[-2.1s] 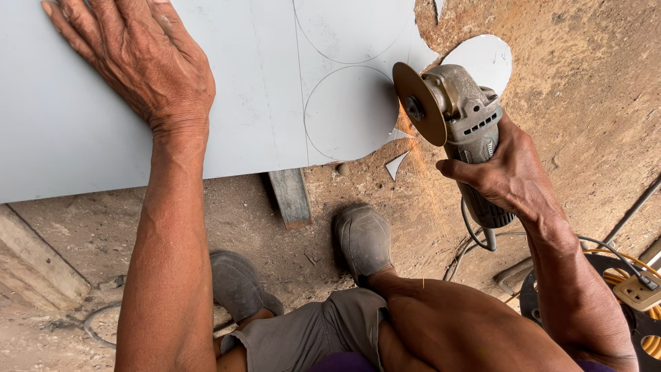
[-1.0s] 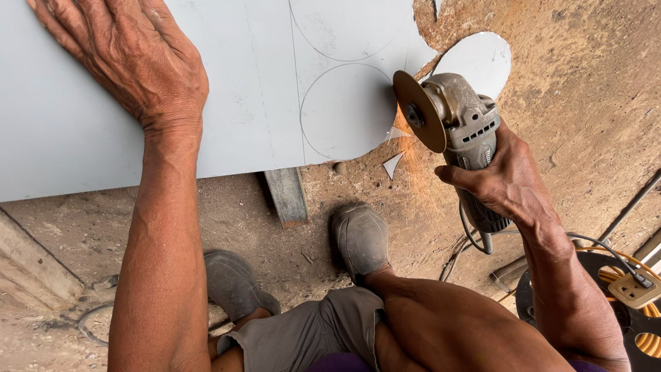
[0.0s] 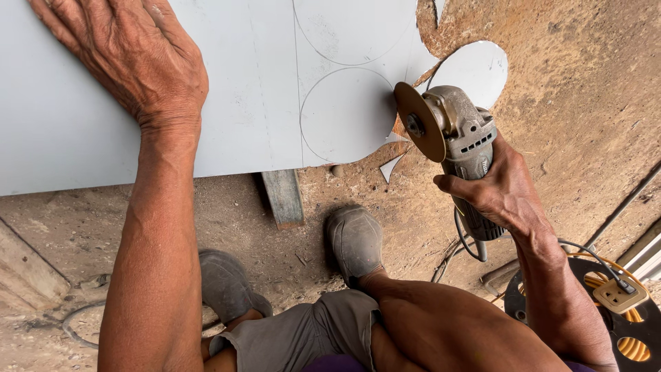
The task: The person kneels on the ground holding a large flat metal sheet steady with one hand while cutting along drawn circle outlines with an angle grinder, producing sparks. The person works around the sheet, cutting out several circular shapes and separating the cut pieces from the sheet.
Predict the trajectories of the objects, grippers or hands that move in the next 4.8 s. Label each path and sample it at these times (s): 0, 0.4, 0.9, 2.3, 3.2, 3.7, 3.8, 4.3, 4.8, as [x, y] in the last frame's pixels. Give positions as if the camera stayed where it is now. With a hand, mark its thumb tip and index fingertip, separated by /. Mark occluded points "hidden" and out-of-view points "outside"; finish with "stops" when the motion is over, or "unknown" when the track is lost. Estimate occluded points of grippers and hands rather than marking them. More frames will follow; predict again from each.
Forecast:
grey angle grinder: [467, 149] [466, 150] [466, 151] [464, 137] [465, 134] [466, 134] [466, 134] [467, 138] [467, 132]
right hand: [442, 185]/[461, 139] [440, 184]/[459, 141] [439, 186]/[460, 141] [441, 177]/[468, 122] stops

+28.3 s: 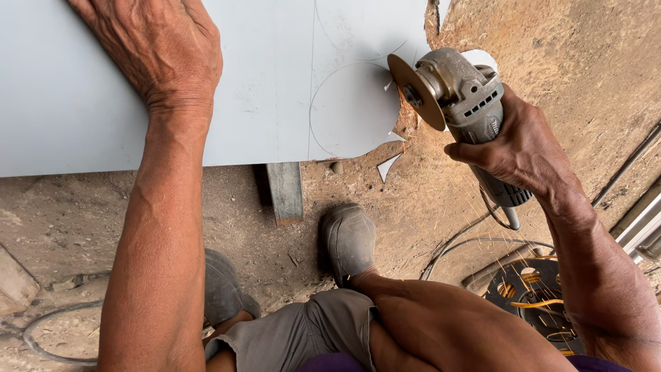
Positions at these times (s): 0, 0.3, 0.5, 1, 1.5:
grey angle grinder: [473, 112] [497, 111] [485, 113] [477, 109] [473, 111]
right hand: [452, 154]/[472, 98] [466, 154]/[470, 125] [459, 153]/[473, 104] [457, 152]/[483, 93] [454, 153]/[477, 92]

